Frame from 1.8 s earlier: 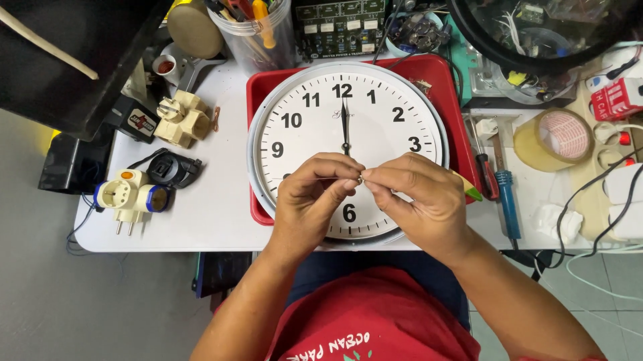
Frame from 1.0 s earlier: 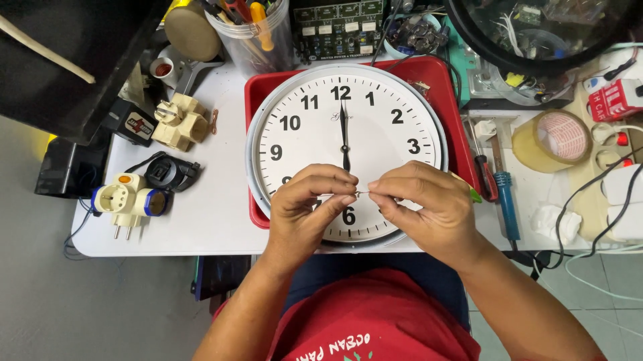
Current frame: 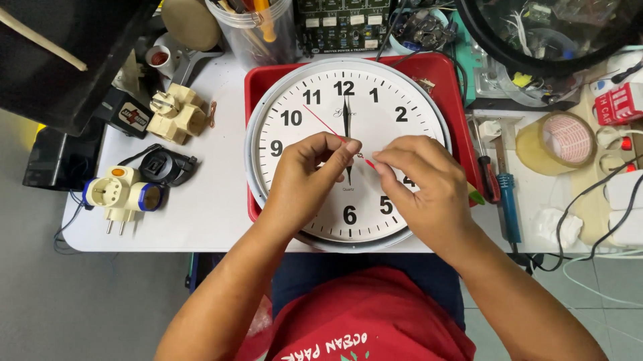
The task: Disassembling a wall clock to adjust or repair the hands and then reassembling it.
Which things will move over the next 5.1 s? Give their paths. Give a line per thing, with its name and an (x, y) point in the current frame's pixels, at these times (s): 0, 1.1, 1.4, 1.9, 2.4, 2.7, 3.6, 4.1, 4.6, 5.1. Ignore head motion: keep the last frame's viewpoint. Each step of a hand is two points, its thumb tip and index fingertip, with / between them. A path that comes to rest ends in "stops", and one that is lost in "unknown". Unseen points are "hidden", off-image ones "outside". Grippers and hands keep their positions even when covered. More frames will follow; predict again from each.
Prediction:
thin red second hand: (335, 133) (345, 127) (342, 131) (339, 133) (336, 134) (336, 137) (342, 141) (344, 144) (335, 138) (338, 131)
left hand: (355, 143)/(356, 155) (327, 141)/(336, 134) (327, 148)/(337, 139) (328, 150)/(339, 143) (329, 151)/(338, 143) (328, 151)/(337, 143) (331, 153)/(337, 146) (333, 153)/(338, 146) (315, 157)/(322, 146) (307, 155)/(317, 141)
right hand: (376, 165)/(374, 158) (363, 141)/(357, 140) (359, 143)/(357, 141) (359, 143)/(356, 141) (356, 140)/(356, 136) (355, 143)/(351, 140) (359, 152)/(354, 149) (359, 153)/(352, 150) (376, 152)/(367, 147) (375, 161)/(366, 158)

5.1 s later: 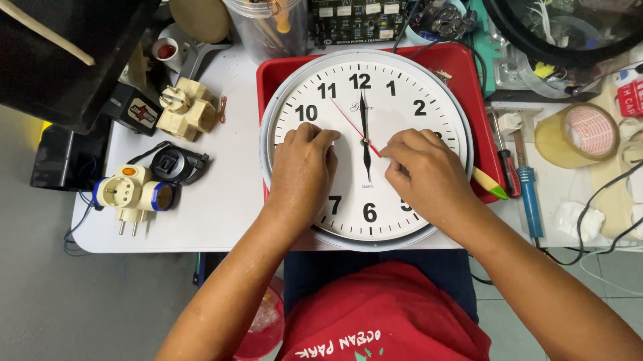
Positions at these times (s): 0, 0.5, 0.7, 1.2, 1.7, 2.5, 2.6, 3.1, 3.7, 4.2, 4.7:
thin red second hand: (356, 127) (362, 125) (363, 125) (365, 125) (366, 125) (367, 123) (367, 122) (351, 127) (352, 127) (365, 120) (355, 127)
left hand: (324, 152)/(333, 138) (325, 152)/(335, 137) (325, 153)/(334, 137) (324, 152)/(334, 136) (327, 151)/(334, 137) (274, 153)/(264, 133) (273, 150)/(262, 132) (268, 147)/(262, 128) (272, 145)/(267, 125) (263, 152)/(256, 133) (260, 158)/(255, 139)
right hand: (395, 157)/(385, 154) (394, 161)/(382, 159) (394, 161)/(381, 160) (393, 162)/(379, 160) (426, 160)/(409, 154) (479, 224)/(501, 180) (488, 233)/(504, 186) (475, 285)/(515, 240) (479, 285)/(498, 251) (499, 223)/(514, 174) (467, 187)/(477, 158)

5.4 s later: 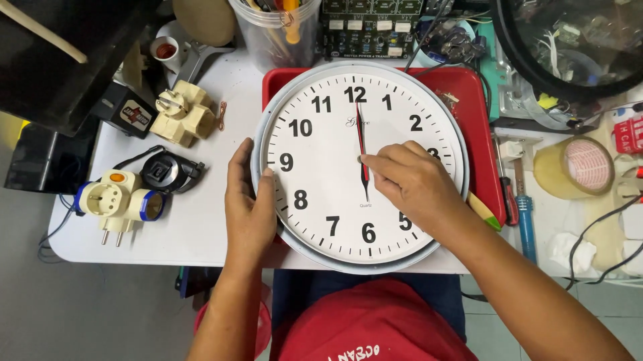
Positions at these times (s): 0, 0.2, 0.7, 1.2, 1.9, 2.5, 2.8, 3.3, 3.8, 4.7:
round white wall clock: (362, 164) (362, 164) (362, 164) (362, 164) (362, 164) (361, 167) (367, 178) (394, 192) (396, 198) (331, 168)
thin red second hand: (361, 141) (361, 141) (362, 142) (361, 144) (361, 142) (361, 144) (372, 150) (397, 161) (397, 167) (336, 143)
left hand: (267, 173)/(247, 140) (267, 174)/(249, 140) (267, 175)/(248, 141) (266, 173)/(248, 141) (266, 175)/(248, 141) (268, 178)/(254, 148) (269, 199)/(249, 153) (336, 301)/(277, 199) (363, 356)/(280, 232) (268, 231)/(227, 177)
right hand: (374, 165)/(363, 162) (375, 166)/(363, 163) (374, 167)/(362, 163) (374, 167)/(362, 164) (383, 159)/(373, 151) (415, 163)/(413, 151) (445, 159)/(446, 137) (444, 153)/(438, 136) (431, 150)/(426, 136) (380, 155)/(371, 145)

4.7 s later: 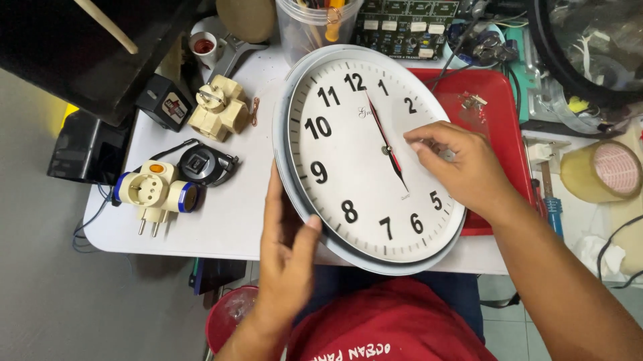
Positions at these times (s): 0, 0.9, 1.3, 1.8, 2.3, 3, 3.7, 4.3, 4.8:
round white wall clock: (377, 158) (377, 203) (343, 207) (392, 179) (389, 172) (417, 183) stops
thin red second hand: (383, 134) (388, 168) (364, 171) (409, 163) (415, 163) (423, 165) (424, 165) stops
left hand: (316, 219)/(275, 166) (281, 121)/(290, 114) (278, 108)/(286, 105) (323, 92)/(334, 89) (324, 84)/(331, 82) (390, 182)/(402, 165) (394, 188)/(406, 176) (397, 188)/(408, 174) (400, 187)/(411, 174)
right hand: (417, 150)/(407, 140) (516, 129)/(482, 117) (559, 174)/(509, 141) (499, 157)/(488, 139) (478, 140)/(472, 126) (460, 153)/(447, 147) (461, 153)/(449, 149) (464, 150)/(451, 148) (474, 147)/(457, 142)

